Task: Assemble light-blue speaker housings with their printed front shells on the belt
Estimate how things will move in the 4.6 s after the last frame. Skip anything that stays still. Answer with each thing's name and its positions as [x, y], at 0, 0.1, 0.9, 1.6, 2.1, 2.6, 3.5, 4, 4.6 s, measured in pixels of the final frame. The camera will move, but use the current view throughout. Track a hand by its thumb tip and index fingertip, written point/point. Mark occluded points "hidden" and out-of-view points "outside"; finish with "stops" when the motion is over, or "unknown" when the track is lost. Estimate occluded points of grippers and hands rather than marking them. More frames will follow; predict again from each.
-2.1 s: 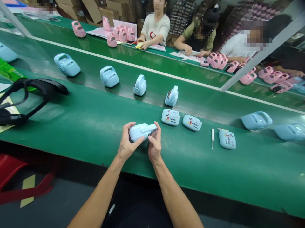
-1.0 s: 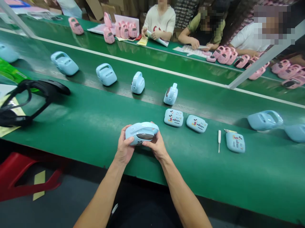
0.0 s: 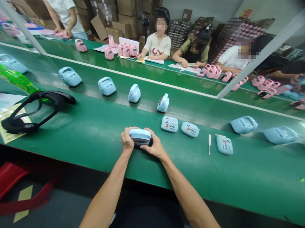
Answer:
light-blue speaker with printed front: [140, 137] [139, 136] [188, 106] [180, 106] stops
light-blue speaker housing: [244, 125] [244, 125] [244, 125] [247, 113] [174, 143] [133, 127] [129, 127] [130, 126] [133, 132]
Mickey-printed blue front shell: [170, 124] [170, 124] [170, 124] [170, 124] [170, 124] [170, 124] [168, 119] [188, 108] [134, 129]
left hand: [126, 128]/[138, 130] [127, 126]/[137, 129] [134, 130]/[134, 130] unknown
right hand: [139, 147]/[144, 129] [138, 147]/[143, 130] [189, 108]/[198, 107] [237, 113]/[236, 107] [171, 135]/[167, 126] [167, 131]/[166, 119] [169, 128]/[168, 119] [188, 109]/[177, 108] unknown

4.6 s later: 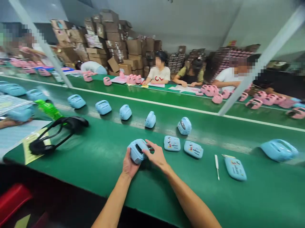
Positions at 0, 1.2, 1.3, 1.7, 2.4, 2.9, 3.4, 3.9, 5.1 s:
light-blue speaker housing: [138, 152] [134, 150] [137, 151] [140, 152] [134, 152] [143, 157] [135, 149] [142, 155] [143, 156]
Mickey-printed blue front shell: [138, 149] [131, 150] [135, 150] [139, 151] [130, 153] [144, 157] [131, 150] [141, 155] [142, 156]
left hand: [131, 148]/[135, 143] [125, 148]/[134, 142] [129, 148]/[135, 143] [136, 150]/[137, 145] [122, 154]/[133, 142] [142, 162]/[139, 145] [124, 148]/[131, 140] [142, 153]/[138, 144] [144, 152]/[139, 146]

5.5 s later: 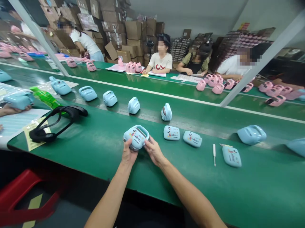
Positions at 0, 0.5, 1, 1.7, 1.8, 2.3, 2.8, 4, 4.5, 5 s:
light-blue speaker housing: [136, 137] [140, 142] [141, 145] [142, 145] [144, 143] [141, 141] [139, 140] [135, 146] [134, 145] [132, 145]
Mickey-printed blue front shell: [135, 137] [139, 149] [141, 153] [142, 153] [146, 149] [143, 146] hidden hidden hidden hidden
left hand: [132, 139]/[130, 134] [129, 134]/[135, 136] [129, 139]/[135, 139] [130, 140]/[136, 138] [142, 148]/[137, 136] [144, 147]/[135, 134] [141, 145]/[133, 136] [119, 137]/[133, 139] [121, 137]/[133, 140] [120, 139]/[128, 139]
right hand: [144, 140]/[145, 132] [140, 153]/[144, 133] [149, 136]/[143, 136] [156, 135]/[147, 139] [159, 133]/[149, 137] [157, 135]/[153, 131] [144, 144]/[150, 131] [147, 138]/[140, 137] [148, 136]/[138, 138] [146, 136]/[140, 132]

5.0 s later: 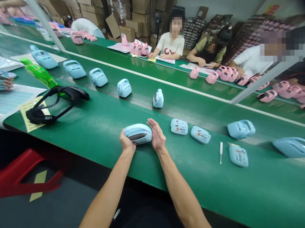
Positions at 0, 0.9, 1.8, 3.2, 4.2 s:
light-blue speaker housing: [138, 134] [152, 135] [161, 133] [158, 131] [174, 100]
Mickey-printed blue front shell: hidden [152, 140] hidden hidden [170, 101]
left hand: [126, 127]/[133, 127] [156, 143]/[153, 130] [165, 143]/[165, 126] [159, 141]/[155, 123] [143, 130]/[141, 127]

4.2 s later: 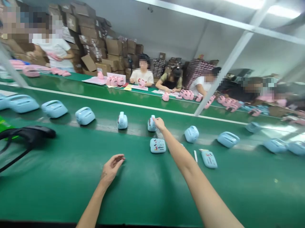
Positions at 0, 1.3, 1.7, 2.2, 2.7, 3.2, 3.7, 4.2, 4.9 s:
light-blue speaker housing: [192, 134] [132, 155] [124, 154] [129, 159] [130, 159] [133, 161] [131, 162] [134, 144] [136, 148]
Mickey-printed blue front shell: [158, 146] [158, 145] [159, 143] [131, 155] [131, 155] [134, 158] [132, 159] [129, 144] [131, 148]
left hand: [124, 159]/[123, 157] [117, 155]/[128, 147] [113, 154]/[120, 150] [128, 157]/[123, 149] [128, 156]/[128, 150] [130, 158]/[130, 152] [130, 158]/[129, 152] [127, 139]/[132, 138] [126, 147]/[136, 138]
right hand: [155, 117]/[157, 115] [162, 152]/[158, 139] [158, 149]/[159, 138] [131, 163]/[134, 148] [133, 167]/[133, 149] [137, 176]/[130, 153] [135, 180]/[129, 153] [147, 152]/[145, 149] [141, 165]/[134, 157]

